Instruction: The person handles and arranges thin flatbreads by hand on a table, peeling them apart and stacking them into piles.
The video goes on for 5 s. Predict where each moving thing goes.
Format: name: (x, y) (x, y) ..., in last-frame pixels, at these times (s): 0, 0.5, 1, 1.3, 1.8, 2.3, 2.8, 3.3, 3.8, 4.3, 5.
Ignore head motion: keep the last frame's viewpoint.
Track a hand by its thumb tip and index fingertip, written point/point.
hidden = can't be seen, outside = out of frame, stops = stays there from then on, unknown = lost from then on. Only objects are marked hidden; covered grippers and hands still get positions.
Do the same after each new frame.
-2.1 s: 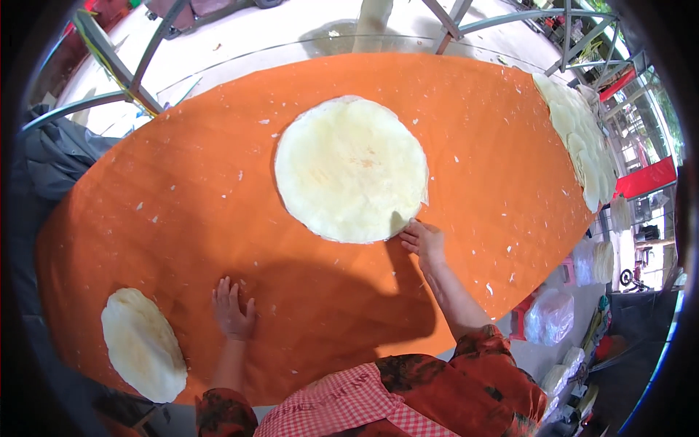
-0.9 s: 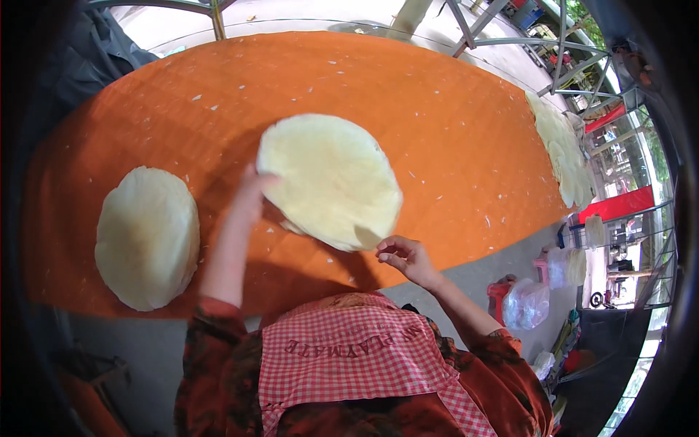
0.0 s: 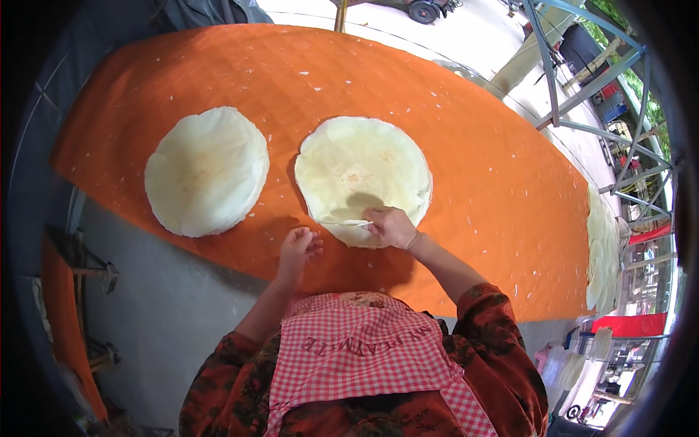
thin stack of round flatbreads: (363, 180) (363, 179) (365, 177) (366, 177) (369, 178) (370, 174) (365, 176) (379, 177) (372, 185) (363, 180) (370, 178)
left hand: (308, 231)/(312, 231) (315, 203)/(328, 203) (323, 200)/(332, 192) (328, 205)/(333, 197) (340, 217)/(338, 208) (338, 215)/(339, 208) (335, 207)/(343, 203) (320, 225)/(319, 221) (329, 228)/(325, 225) (337, 226)/(337, 221) (338, 223)/(344, 214)
right hand: (370, 228)/(368, 219) (369, 229)/(368, 215) (347, 219)/(352, 201) (348, 217)/(353, 202) (426, 111)/(424, 110) (366, 212)/(365, 208) (353, 224)/(357, 207) (388, 224)/(385, 221) (364, 229)/(362, 225) (405, 163)/(396, 158) (352, 231)/(356, 207)

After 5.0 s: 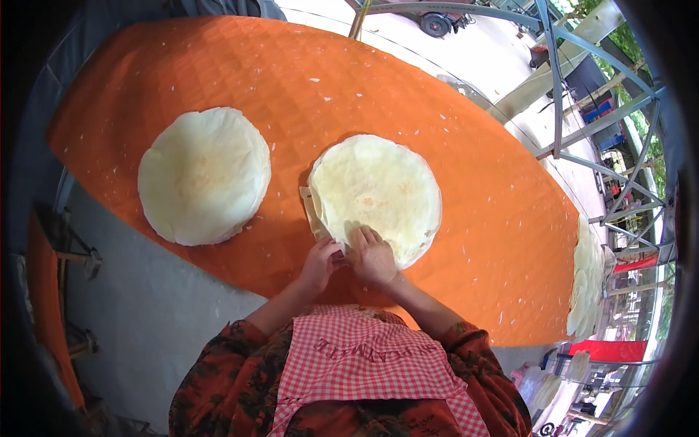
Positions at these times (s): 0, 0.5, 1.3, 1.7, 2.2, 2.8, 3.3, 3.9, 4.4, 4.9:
thin stack of round flatbreads: (374, 201) (371, 204) (379, 189) (368, 192) (357, 222) (347, 236) (355, 231) (193, 174) (200, 176) (202, 174)
left hand: (337, 244)/(343, 235) (318, 241)/(308, 232) (323, 229)/(326, 218) (300, 231)/(309, 219) (311, 243)/(307, 230) (292, 256)/(292, 241) (303, 248)/(299, 221) (151, 177)/(150, 159) (151, 176)/(146, 163) (151, 183)/(155, 180)
right hand: (351, 253)/(357, 230) (426, 168)/(424, 169) (383, 236)/(378, 229) (442, 203)/(439, 196) (417, 239)/(413, 238) (416, 254)/(402, 243) (414, 247)/(419, 232) (243, 201)/(249, 190) (258, 203)/(266, 202) (260, 191)/(281, 188)

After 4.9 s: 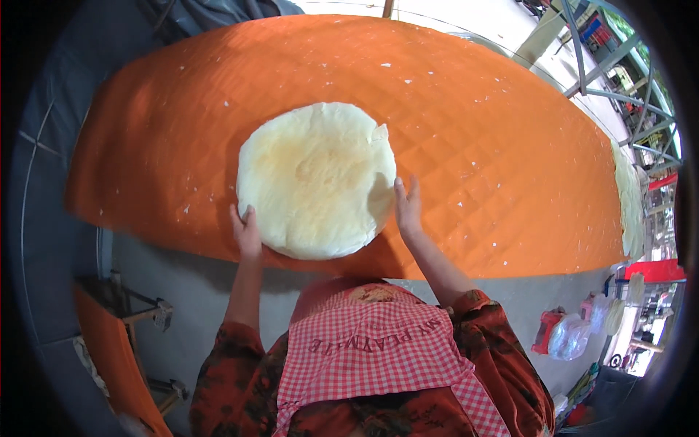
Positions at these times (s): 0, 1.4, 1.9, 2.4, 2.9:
thin stack of round flatbreads: (316, 179) (321, 178) (319, 179) (323, 180) (333, 188)
left hand: (249, 207)/(245, 203) (289, 203)/(268, 177) (264, 157)/(250, 147) (285, 144)/(273, 134) (287, 151)/(280, 150)
right hand: (394, 180)/(403, 173) (378, 211)/(390, 221) (379, 217)/(378, 221) (378, 220)/(375, 216) (385, 225)/(390, 216)

